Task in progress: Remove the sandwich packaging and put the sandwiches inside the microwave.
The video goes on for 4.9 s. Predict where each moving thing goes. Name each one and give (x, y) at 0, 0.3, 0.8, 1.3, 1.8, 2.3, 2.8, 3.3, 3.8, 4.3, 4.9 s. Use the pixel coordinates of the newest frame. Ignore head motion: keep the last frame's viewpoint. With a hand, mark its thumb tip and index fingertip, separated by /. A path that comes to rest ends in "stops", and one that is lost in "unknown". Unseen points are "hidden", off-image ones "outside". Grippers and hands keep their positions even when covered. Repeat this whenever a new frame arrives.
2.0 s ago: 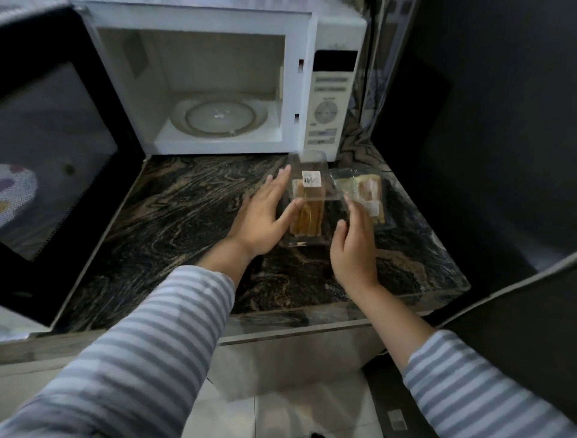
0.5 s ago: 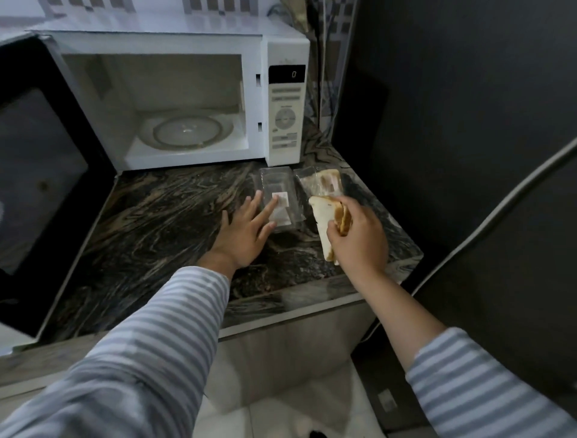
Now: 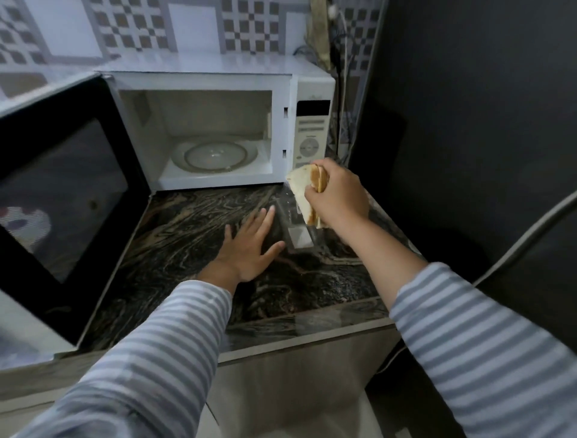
triangular sandwich: (307, 191) (262, 172) (235, 147) (234, 144) (233, 141) (239, 142) stops
clear plastic sandwich box: (345, 207) (345, 207) hidden hidden hidden hidden (348, 213) (352, 214) (355, 213) (359, 217) (359, 183)
left hand: (282, 240)/(272, 205) (237, 223)/(227, 212) (222, 207)/(213, 194) (222, 207)/(213, 193) (224, 209)/(213, 196) (276, 198)/(272, 186) (356, 237)/(348, 206) (358, 236)/(341, 211) (358, 244)/(355, 219) (362, 215)/(362, 197) (360, 182)/(361, 167)
right hand: (309, 183)/(309, 163) (261, 163)/(260, 146) (233, 135)/(240, 136) (229, 137)/(233, 130) (230, 143)/(238, 129) (306, 187)/(300, 182) (367, 240)/(359, 233) (364, 239)/(359, 239) (369, 234)/(363, 239) (382, 235)/(378, 219) (344, 210)/(347, 195)

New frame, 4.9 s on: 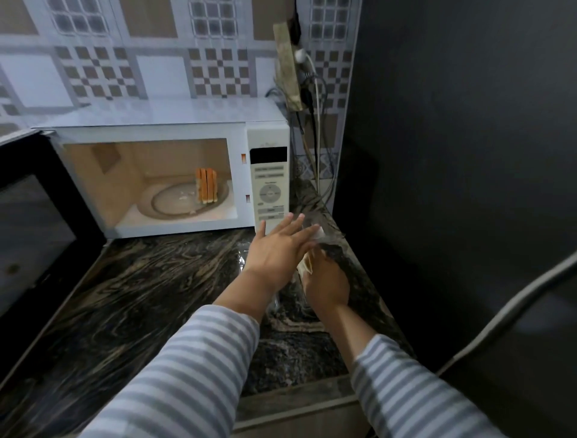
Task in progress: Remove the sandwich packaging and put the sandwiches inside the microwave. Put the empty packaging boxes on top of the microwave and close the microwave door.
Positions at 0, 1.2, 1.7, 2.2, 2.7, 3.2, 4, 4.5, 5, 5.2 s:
triangular sandwich: (307, 265) (368, 269) (250, 240) (173, 213) (169, 189) stops
clear plastic sandwich box: (245, 257) (245, 257) (245, 257) hidden hidden hidden (251, 278) (248, 279) (243, 280) (243, 282)
clear plastic sandwich box: (316, 238) (324, 268) stops
left hand: (312, 239)/(317, 220) (332, 293)/(327, 272) (211, 271)/(208, 257) (155, 267)/(148, 248) (143, 266)/(146, 244) (146, 267)/(147, 247) (227, 261)/(224, 249) (239, 302)/(235, 277) (236, 303)/(225, 278) (219, 273)/(214, 248)
right hand: (305, 265)/(311, 246) (369, 266)/(368, 237) (254, 238)/(245, 214) (165, 209)/(168, 192) (163, 187)/(170, 175) (152, 190)/(169, 163) (256, 260)/(263, 233) (266, 307)/(266, 282) (259, 300)/(263, 277) (271, 277)/(271, 259)

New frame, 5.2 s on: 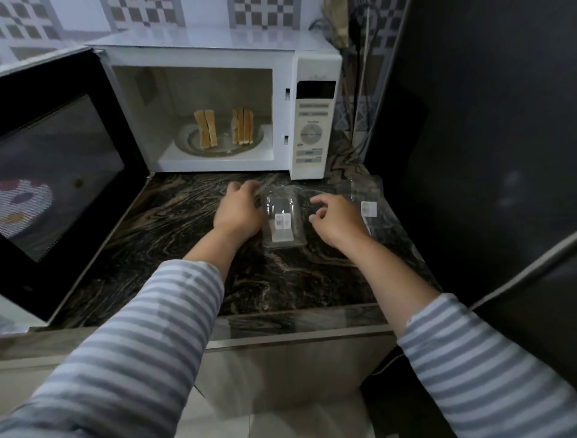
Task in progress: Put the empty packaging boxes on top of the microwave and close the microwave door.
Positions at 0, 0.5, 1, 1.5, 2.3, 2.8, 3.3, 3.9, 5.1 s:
clear plastic sandwich box: (283, 217) (283, 217) (283, 217) (283, 217) (281, 191) (218, 46) outside (196, 11) (190, 13)
clear plastic sandwich box: (369, 204) (365, 211) (358, 214) (359, 215) (348, 188) (306, 51) outside (245, 17) (248, 14)
microwave door: (59, 176) (59, 176) (59, 176) (59, 176) (59, 176) (59, 176) (59, 176) (59, 176) (37, 190)
left hand: (262, 205)/(257, 183) (353, 211)/(344, 193) (350, 235)/(342, 213) (338, 205)/(329, 193) (298, 198)/(273, 163) (243, 53)/outside outside (213, 6)/outside outside
right hand: (312, 212)/(312, 197) (381, 213)/(388, 202) (376, 239)/(376, 222) (374, 213)/(385, 201) (337, 192)/(363, 159) (286, 49)/outside outside (224, 6)/outside outside

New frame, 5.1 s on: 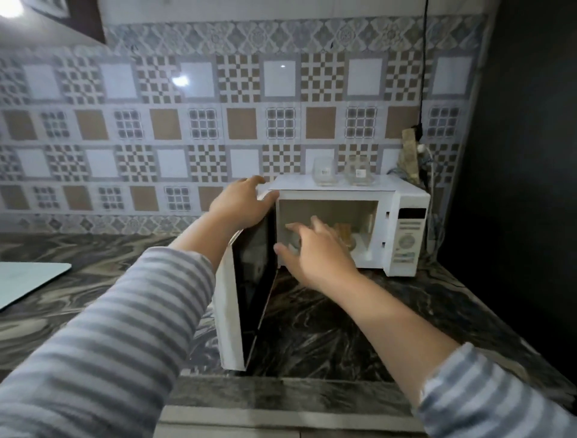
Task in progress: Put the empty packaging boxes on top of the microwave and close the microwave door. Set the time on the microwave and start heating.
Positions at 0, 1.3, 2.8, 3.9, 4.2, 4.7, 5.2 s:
microwave door: (248, 271) (305, 245) (326, 226) stops
left hand: (276, 188)/(263, 177) (353, 227)/(351, 204) (383, 272)/(380, 233) (388, 277)/(377, 248) (396, 299)/(377, 283) stops
right hand: (275, 241)/(287, 220) (369, 240)/(387, 206) (392, 214)/(397, 187) (399, 257)/(401, 232) (402, 275)/(406, 252) (401, 274)/(406, 252) (404, 261)/(409, 239)

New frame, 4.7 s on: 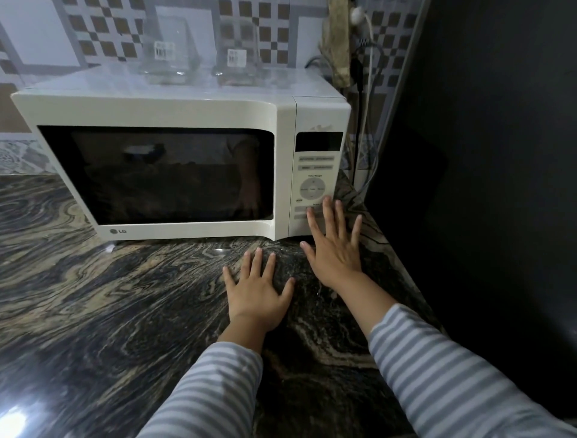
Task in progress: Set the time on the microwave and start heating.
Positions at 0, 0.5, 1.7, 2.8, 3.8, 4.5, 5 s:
left hand: (292, 275)/(272, 247) (293, 276)/(273, 247) (261, 281)/(254, 258) (260, 281)/(253, 257) (261, 281)/(255, 257) (283, 202)/(272, 151) (277, 190)/(269, 139)
right hand: (302, 238)/(312, 204) (305, 222)/(315, 185) (292, 282)/(291, 261) (292, 279)/(292, 259) (302, 235)/(312, 204) (298, 193)/(305, 127) (300, 193)/(301, 123)

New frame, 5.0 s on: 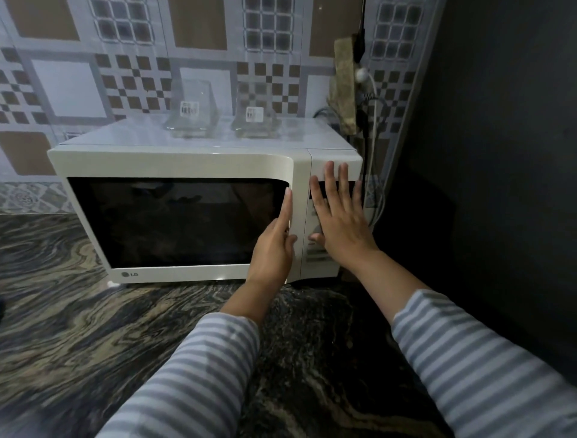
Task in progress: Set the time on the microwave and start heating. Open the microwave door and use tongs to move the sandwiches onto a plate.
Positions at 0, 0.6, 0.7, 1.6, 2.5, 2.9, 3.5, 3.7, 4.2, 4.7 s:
microwave door: (183, 219) (185, 224) (189, 225) (189, 246) (53, 355) outside (4, 316) stops
left hand: (291, 234)/(285, 188) (288, 248)/(282, 200) (291, 250)/(283, 199) (213, 189)/(203, 154) outside outside outside outside outside outside
right hand: (313, 237)/(315, 173) (315, 237)/(316, 176) (322, 229)/(316, 173) (248, 192)/(276, 165) unknown

